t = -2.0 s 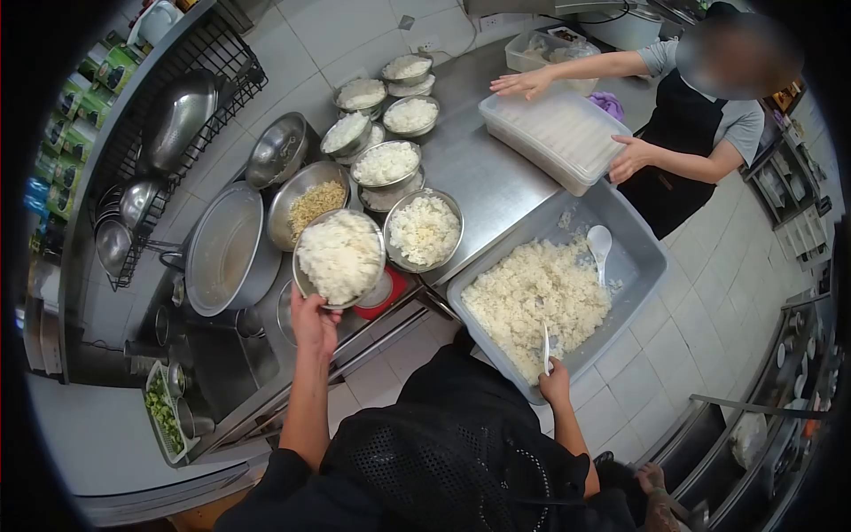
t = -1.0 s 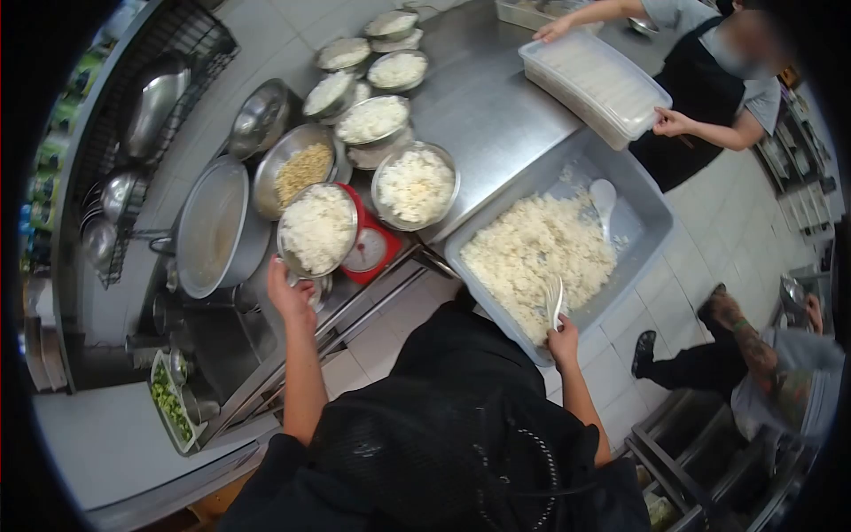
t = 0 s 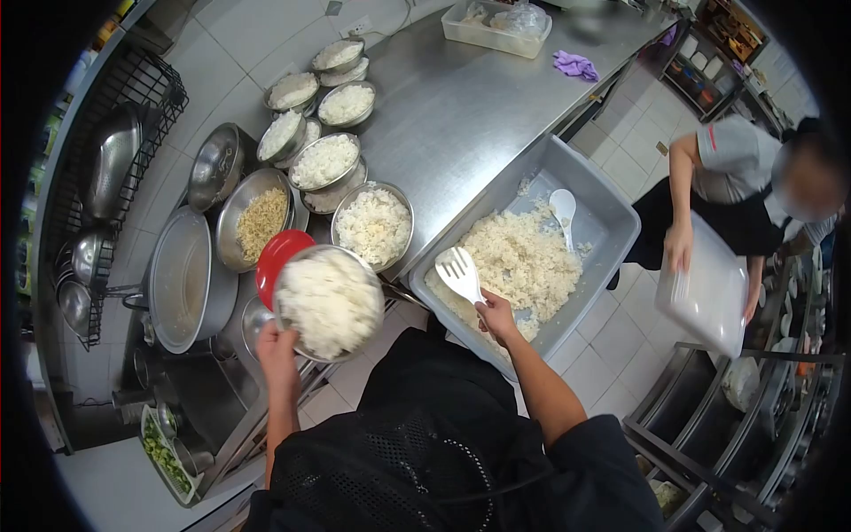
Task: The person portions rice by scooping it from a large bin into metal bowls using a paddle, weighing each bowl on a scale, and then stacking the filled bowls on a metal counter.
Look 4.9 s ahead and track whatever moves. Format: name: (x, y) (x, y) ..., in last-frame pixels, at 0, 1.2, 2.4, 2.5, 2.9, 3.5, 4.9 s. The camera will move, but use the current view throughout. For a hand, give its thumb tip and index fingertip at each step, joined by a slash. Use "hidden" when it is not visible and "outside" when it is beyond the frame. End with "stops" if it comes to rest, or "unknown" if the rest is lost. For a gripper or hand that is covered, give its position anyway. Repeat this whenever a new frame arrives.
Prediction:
white slotted rice paddle: (461, 278) (525, 296) (540, 337) (535, 328) (540, 333) (534, 321) (503, 308)
small steel bowl: (328, 303) (501, 277) (336, 74) (338, 88) stops
small steel bowl: (266, 326) (266, 326) (266, 326) (266, 326) (266, 326) (266, 326) (248, 337)
left hand: (293, 329)/(294, 321) (468, 283)/(461, 289) (333, 103)/(332, 97) (337, 107)/(335, 103) (315, 100)/(320, 103) (249, 316)/(232, 312) (228, 361)/(224, 370)
right hand: (476, 308)/(476, 293) (545, 342)/(547, 326) (535, 374)/(541, 368) (531, 369)/(539, 362) (535, 358)/(538, 355) (547, 340)/(549, 337) (499, 320)/(504, 312)

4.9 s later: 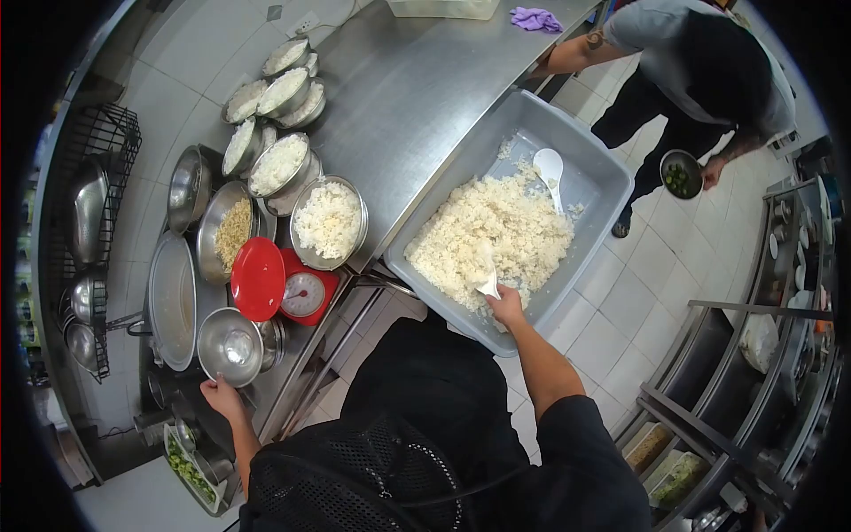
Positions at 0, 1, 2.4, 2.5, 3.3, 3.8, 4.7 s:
white slotted rice paddle: (489, 283) (477, 272) (496, 266) (502, 265) (481, 297) (551, 263) (478, 270)
small steel bowl: (230, 347) (458, 266) (412, 273) (428, 268) (477, 263) (432, 274) (409, 286)
left hand: (219, 372)/(217, 380) (433, 276)/(426, 278) (393, 290)/(382, 291) (408, 281)/(398, 282) (449, 272)/(446, 271) (403, 286)/(404, 279) (379, 301)/(380, 292)
right hand: (486, 297)/(491, 288) (501, 312)/(499, 289) (500, 284)/(503, 266) (506, 288)/(511, 266) (488, 349)/(491, 311) (545, 291)/(552, 278) (481, 283)/(480, 273)

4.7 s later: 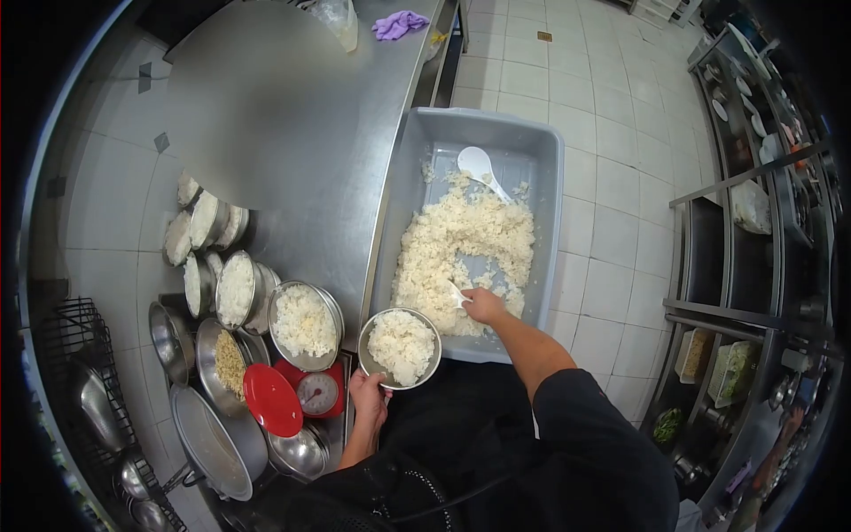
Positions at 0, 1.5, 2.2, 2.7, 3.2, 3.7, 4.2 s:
white slotted rice paddle: (457, 294) (449, 317) (481, 314) (482, 295) (479, 287) (473, 316) (458, 322)
small steel bowl: (400, 348) (427, 312) (416, 320) (399, 360) (402, 339) (441, 297) (442, 316)
left hand: (382, 372)/(379, 363) (412, 333)/(405, 339) (398, 339)/(392, 346) (382, 382)/(374, 387) (387, 357)/(379, 362) (425, 319)/(417, 325) (418, 336)/(411, 343)
right hand: (466, 304)/(461, 295) (494, 368)/(473, 338) (522, 354)/(506, 326) (502, 316)/(496, 308) (502, 317)/(495, 295) (503, 373)/(495, 339) (496, 369)/(482, 337)

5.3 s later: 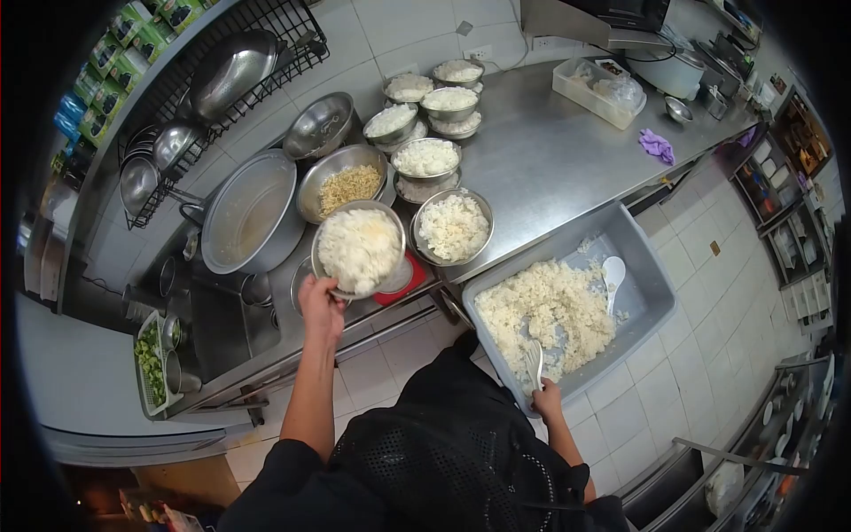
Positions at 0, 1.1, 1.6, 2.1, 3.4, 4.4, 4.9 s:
white slotted rice paddle: (535, 364) (537, 363) (559, 335) (533, 334) (579, 362) (541, 341) (537, 348)
small steel bowl: (359, 250) (353, 246) (382, 239) (528, 314) (488, 158) stops
left hand: (338, 280)/(336, 270) (317, 264)/(323, 277) (355, 258)/(354, 246) (495, 311)/(483, 311) (514, 177)/(522, 179) (332, 313)/(332, 322) (294, 297)/(296, 305)
right hand: (536, 392)/(536, 379) (531, 389)/(541, 377) (551, 375)/(550, 369) (537, 366)/(539, 369) (574, 385)/(576, 385) (557, 357)/(552, 344) (548, 362)/(547, 358)

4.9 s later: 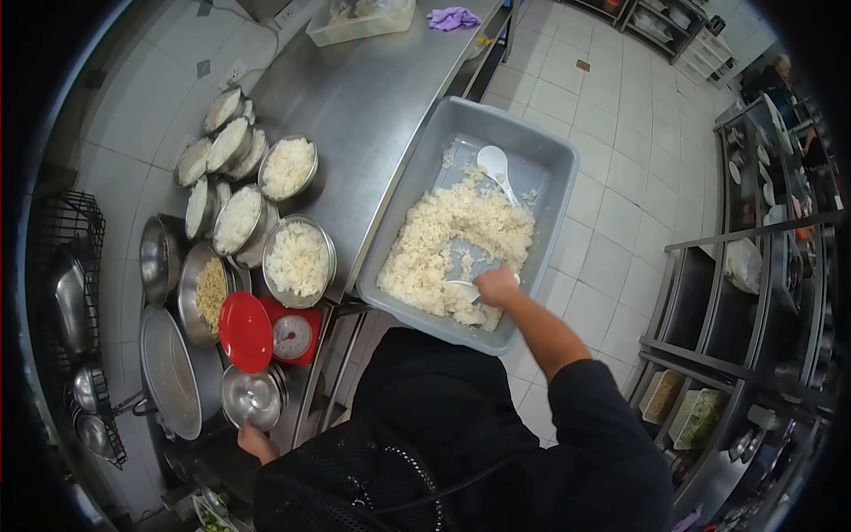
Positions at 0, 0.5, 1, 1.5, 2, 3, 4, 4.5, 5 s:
white slotted rice paddle: (464, 290) (455, 297) (461, 287) (458, 277) (446, 213) (459, 296) (453, 274) (438, 298) (440, 300)
small steel bowl: (250, 398) (220, 365) (413, 225) (430, 277) (391, 296) (373, 317) (420, 287) (424, 281) (434, 286)
left hand: (247, 414)/(254, 418) (220, 397)/(209, 391) (384, 250)/(383, 248) (407, 288)/(406, 287) (377, 316)/(376, 310) (356, 339)/(357, 333) (405, 301)/(403, 303) stops
right hand: (484, 295)/(481, 291) (467, 304)/(465, 298) (467, 298)/(465, 295) (483, 309)/(474, 285) (467, 224)/(462, 218) (470, 300)/(460, 293) (486, 312)/(474, 283) (488, 325)/(469, 299) (482, 328)/(467, 300)

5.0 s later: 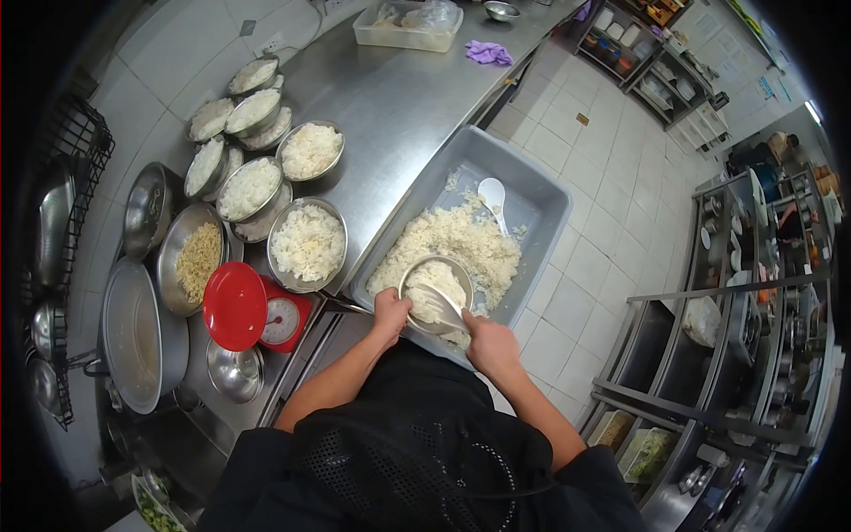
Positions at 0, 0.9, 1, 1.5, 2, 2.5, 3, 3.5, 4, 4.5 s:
white slotted rice paddle: (444, 307) (476, 232) (465, 253) (442, 296) (444, 291) (441, 291) (480, 291) (432, 309) (463, 291) (470, 295)
small steel bowl: (436, 294) (372, 316) (372, 315) (376, 319) (371, 314) (423, 285) (409, 285) (376, 313) (392, 296) (446, 287)
left hand: (409, 303)/(407, 303) (349, 334)/(347, 326) (350, 332)/(347, 324) (353, 337)/(351, 329) (351, 331)/(348, 327) (400, 297)/(396, 298) (389, 302)/(383, 303) (353, 333)/(350, 327) (374, 311)/(366, 312) (424, 296)/(417, 299)
right hand: (480, 338)/(469, 311) (496, 256)/(489, 241) (497, 269)/(487, 258) (463, 301)/(453, 293) (456, 306)/(447, 295) (466, 342)/(460, 310) (513, 331)/(508, 311) (446, 323)/(439, 318) (475, 313)/(477, 301) (486, 352)/(484, 319)

